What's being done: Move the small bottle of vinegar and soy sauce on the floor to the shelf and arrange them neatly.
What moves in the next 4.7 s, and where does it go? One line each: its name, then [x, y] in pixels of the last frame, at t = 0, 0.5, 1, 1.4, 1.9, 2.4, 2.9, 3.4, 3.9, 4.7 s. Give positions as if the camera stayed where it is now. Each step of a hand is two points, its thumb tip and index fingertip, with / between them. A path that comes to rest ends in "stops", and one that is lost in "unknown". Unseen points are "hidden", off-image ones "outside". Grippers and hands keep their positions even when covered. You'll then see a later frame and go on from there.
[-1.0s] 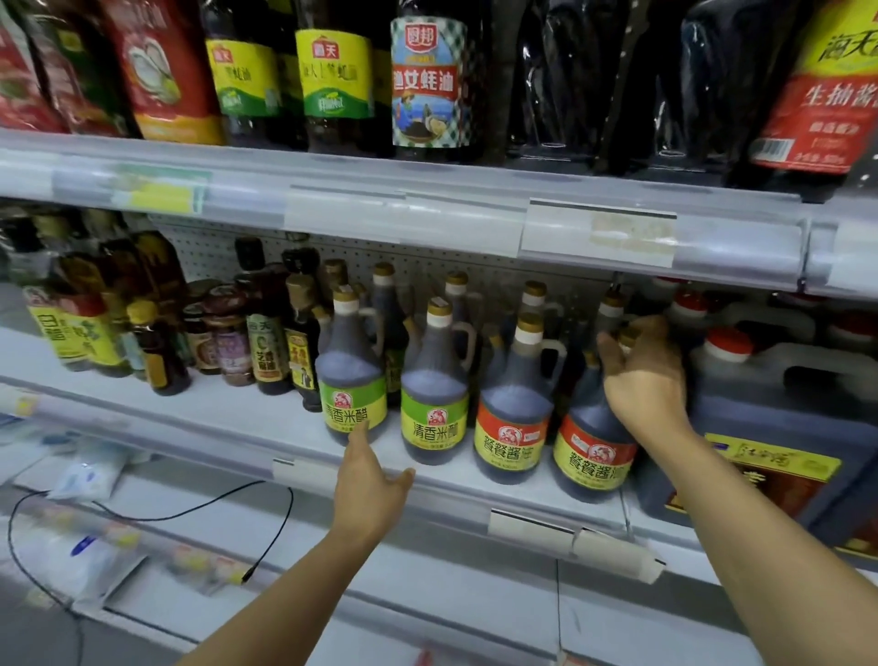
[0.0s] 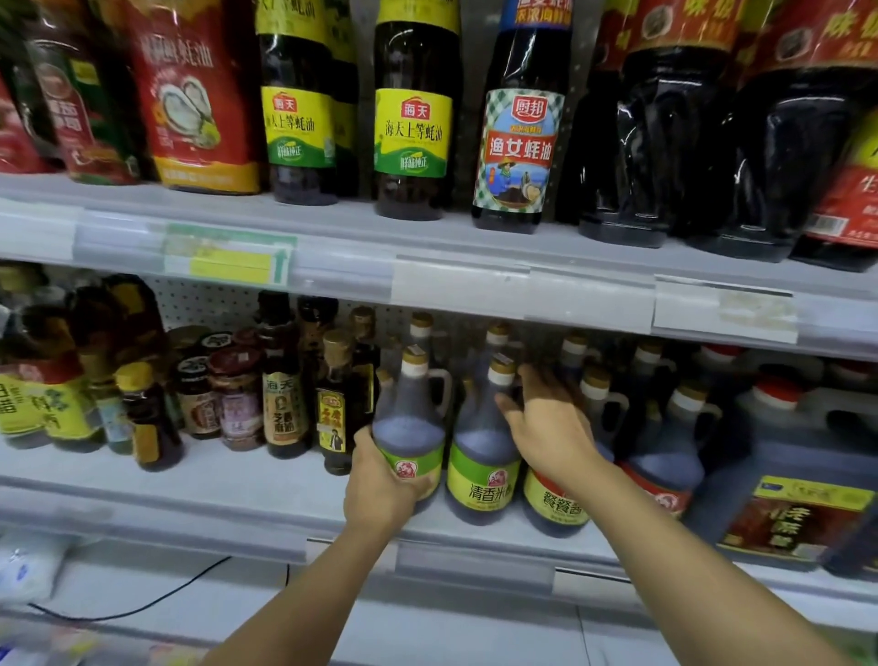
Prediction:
left hand: [441, 474]/[386, 433] [440, 473]/[386, 436] [423, 466]/[363, 406] [516, 496]/[480, 414] [667, 545]/[642, 465] [816, 502]/[796, 427] outside/[866, 368] outside/[815, 379] outside/[813, 379] outside/[813, 378]
right hand: [498, 390]/[516, 367] [494, 375]/[506, 354] [537, 409]/[556, 380] [622, 478]/[665, 434] [791, 547]/[833, 509] outside outside outside outside outside

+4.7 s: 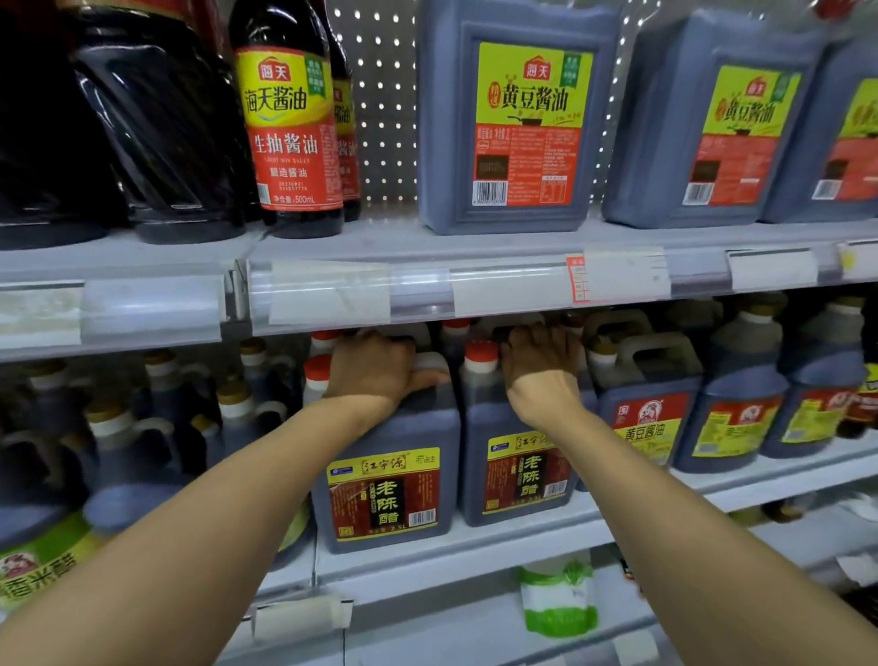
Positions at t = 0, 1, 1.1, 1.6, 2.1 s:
large red-capped aged vinegar jug: [386, 460] [363, 452] stops
square yellow-and-red-label soy sauce jug: [642, 409] [642, 409] [642, 409] [622, 413] [624, 416]
left hand: [444, 369]/[407, 344] [652, 359]/[635, 323] [660, 358]/[636, 336] [686, 338]/[642, 336] [684, 338]/[639, 338]
right hand: [519, 360]/[518, 349] [749, 385]/[746, 350] [760, 384]/[753, 350] [802, 372]/[795, 348] [739, 331]/[735, 317]

